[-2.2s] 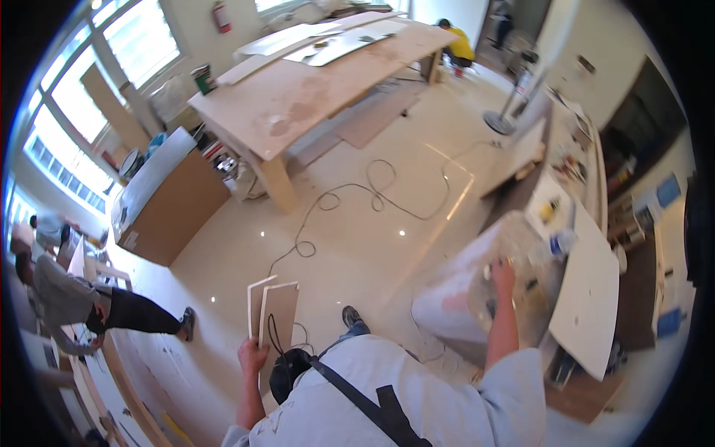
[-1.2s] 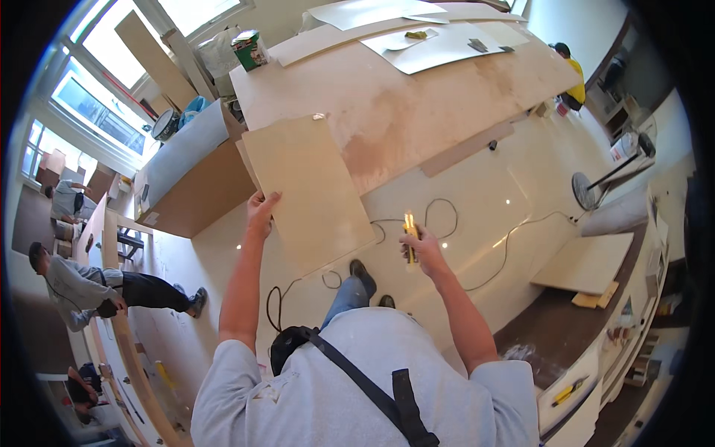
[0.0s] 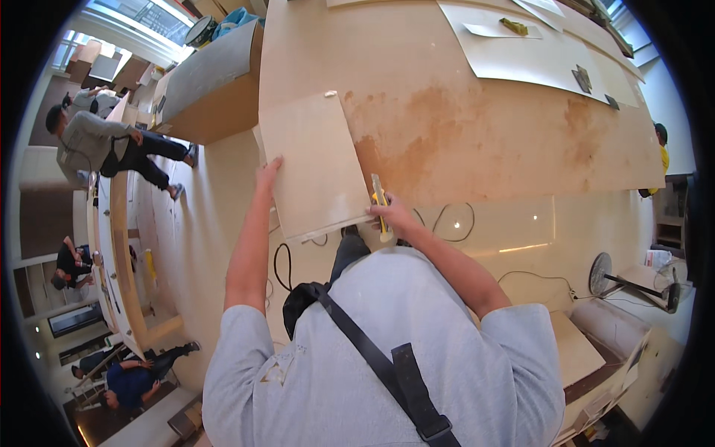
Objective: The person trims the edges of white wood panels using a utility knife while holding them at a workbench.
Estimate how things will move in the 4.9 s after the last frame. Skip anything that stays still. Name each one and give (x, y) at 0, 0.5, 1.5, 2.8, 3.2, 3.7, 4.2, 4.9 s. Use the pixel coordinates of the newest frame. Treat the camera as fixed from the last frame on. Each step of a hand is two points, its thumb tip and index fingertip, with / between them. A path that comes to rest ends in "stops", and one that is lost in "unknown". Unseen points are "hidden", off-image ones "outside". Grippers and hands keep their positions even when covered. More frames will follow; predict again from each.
white-faced wood panel: (318, 165) (317, 153) (281, 125) (382, 181) (373, 177) (354, 170) (347, 174) (354, 208)
wood panel with white edges: (304, 179) (290, 153) stops
yellow and black utility knife: (380, 203) (404, 201) (437, 172) (424, 162) (426, 160) (401, 190) (466, 163) (421, 225)
left hand: (280, 154)/(279, 159) (276, 147)/(276, 144) (229, 155)/(239, 135) (310, 142)/(303, 138) (241, 173)/(231, 164) (274, 176)/(321, 170) (320, 224)/(321, 203) (344, 252)/(341, 233)
right hand: (367, 208)/(373, 200) (388, 201)/(394, 191) (413, 180)/(421, 163) (426, 162)/(421, 154) (424, 161)/(424, 154) (398, 171)/(393, 171) (448, 170)/(459, 168) (420, 229)/(425, 218)

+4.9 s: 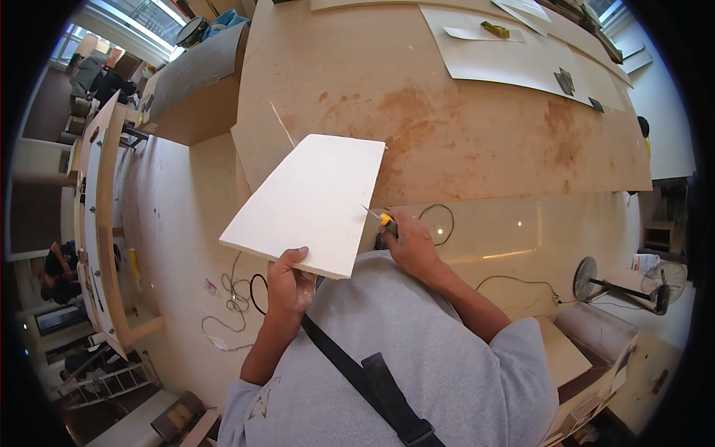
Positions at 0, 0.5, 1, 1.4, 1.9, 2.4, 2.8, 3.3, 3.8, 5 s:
white-faced wood panel: (316, 203) (324, 198) (339, 193) (339, 193) (340, 193) (343, 194) (341, 195) (354, 198) (356, 201) (372, 203)
yellow and black utility knife: (387, 221) (399, 228) (408, 232) (409, 234) (400, 229) (398, 228) (394, 226) (416, 242) (404, 234) (420, 235)
left hand: (304, 247)/(304, 228) (324, 241)/(324, 232) (353, 234)/(352, 224) (365, 242)/(367, 234) (363, 244)/(365, 236) (359, 242)/(362, 236) (358, 247)/(361, 241) (357, 252)/(363, 245) (363, 257)/(366, 251) (367, 266)/(371, 255)
right hand: (385, 226)/(391, 214) (394, 230)/(401, 222) (400, 233)/(410, 227) (400, 236)/(410, 230) (392, 230)/(400, 225) (389, 230)/(397, 221) (388, 227)/(393, 222) (405, 239)/(414, 239) (395, 234)/(403, 230) (414, 237)/(422, 234)

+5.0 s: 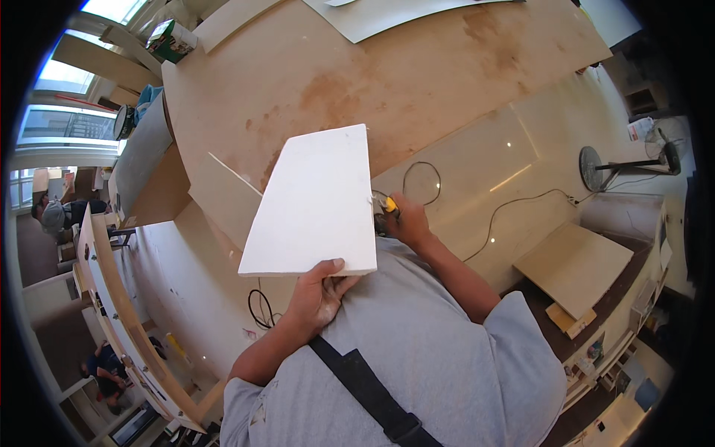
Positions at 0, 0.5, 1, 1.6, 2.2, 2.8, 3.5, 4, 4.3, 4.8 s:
white-faced wood panel: (317, 201) (321, 199) (322, 199) (324, 203) (332, 207) stops
yellow and black utility knife: (390, 206) (392, 217) (428, 193) (396, 193) (401, 195) (410, 203) (415, 200) (413, 198) (460, 186) (432, 181)
left hand: (337, 260)/(341, 248) (340, 256)/(349, 245) (326, 261)/(333, 243) (335, 270)/(343, 255) (334, 276)/(344, 259) (327, 275)/(340, 261) (326, 275)/(339, 256) (324, 281)/(337, 264) (322, 276)/(337, 260) (317, 276)/(332, 253)
right hand: (386, 209)/(392, 204) (385, 221)/(392, 214) (419, 185)/(428, 185) (397, 192)/(405, 187) (397, 201)/(405, 191) (402, 204)/(413, 202) (405, 204)/(418, 199) (413, 202)/(419, 194) (450, 163)/(448, 179) (439, 151)/(422, 167)

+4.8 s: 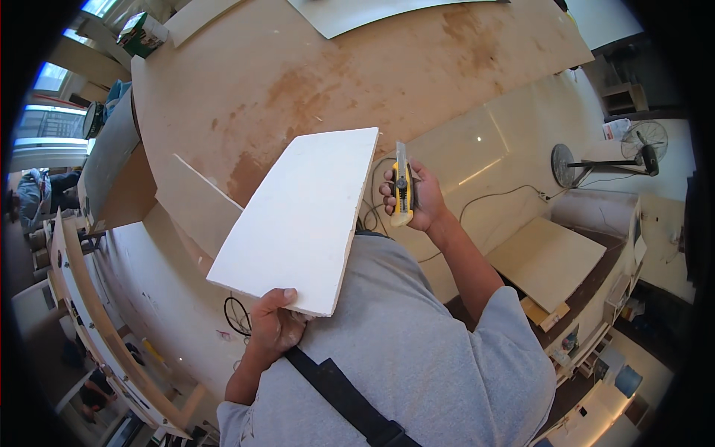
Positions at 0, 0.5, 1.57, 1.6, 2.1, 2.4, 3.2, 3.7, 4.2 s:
yellow and black utility knife: (402, 188) (401, 196) (383, 201) (382, 199) (441, 180) (389, 199) (398, 174) (390, 196) (389, 171)
right hand: (410, 157)/(392, 173) (407, 170)/(388, 177) (374, 205)/(387, 201) (374, 204)/(387, 199) (428, 171)/(435, 180) (387, 203)/(396, 198) (398, 171)/(410, 170) (387, 200)/(397, 192) (383, 174)/(393, 167)

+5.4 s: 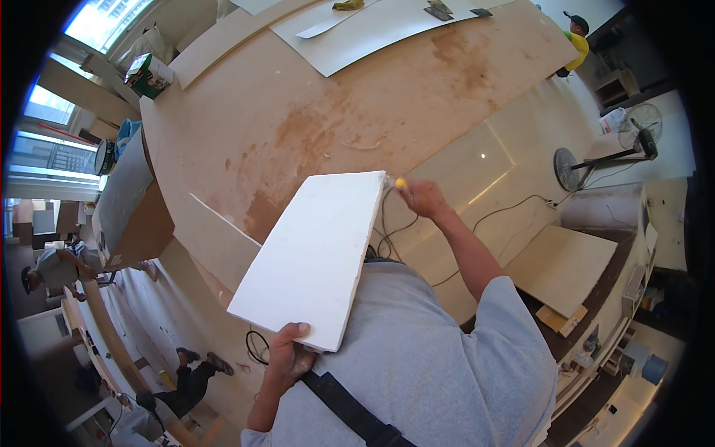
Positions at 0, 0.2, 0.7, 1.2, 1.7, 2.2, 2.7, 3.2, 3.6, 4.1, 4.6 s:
white-faced wood panel: (313, 257) (310, 254) (307, 256) (304, 260) (305, 259) (299, 253) (300, 252) (287, 192) (226, 151) (292, 220) (279, 222)
yellow and black utility knife: (401, 184) (446, 175) (397, 185) (465, 169) (394, 185) (463, 157) (385, 201) (369, 158) (336, 86) (300, 158) (316, 171)
left hand: (298, 326)/(307, 299) (290, 324)/(299, 298) (290, 326)/(300, 299) (291, 325)/(297, 297) (289, 324)/(296, 296) (279, 323)/(286, 296) (285, 308)/(297, 284) (312, 271)/(316, 255) (170, 260)/(118, 252) (251, 256)/(245, 248) (247, 258)/(239, 254)
right hand: (406, 181)/(415, 181) (436, 171)/(444, 177) (393, 188)/(398, 180) (453, 159)/(462, 168) (391, 186)/(400, 182) (450, 153)/(459, 156) (387, 193)/(390, 209) (335, 178)/(352, 164) (321, 124)/(328, 100) (309, 163)/(295, 145) (309, 181)/(328, 171)

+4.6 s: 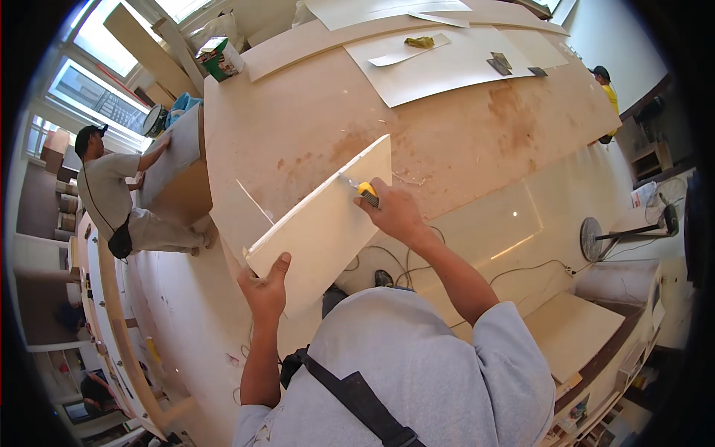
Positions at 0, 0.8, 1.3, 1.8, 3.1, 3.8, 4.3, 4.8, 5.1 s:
white-faced wood panel: (324, 227) (332, 226) (338, 241) (344, 242) (337, 240) (377, 242) (393, 244) stops
yellow and black utility knife: (366, 191) (398, 168) (399, 210) (417, 206) (427, 196) (416, 247) (464, 246) (429, 261) (452, 258)
left hand: (287, 251)/(279, 246) (293, 264)/(284, 259) (288, 275)/(277, 272) (291, 282)/(277, 275) (279, 278)/(265, 271) (323, 274)/(321, 264) (318, 272)/(345, 249) (324, 252)/(355, 238) (333, 247)/(346, 239)
right hand: (358, 199)/(376, 193) (407, 173)/(414, 175) (398, 213)/(409, 211) (414, 206)/(423, 203) (425, 197)/(434, 199) (409, 249)/(419, 246) (457, 243)/(458, 250) (425, 260)/(433, 263) (448, 259)/(449, 263)

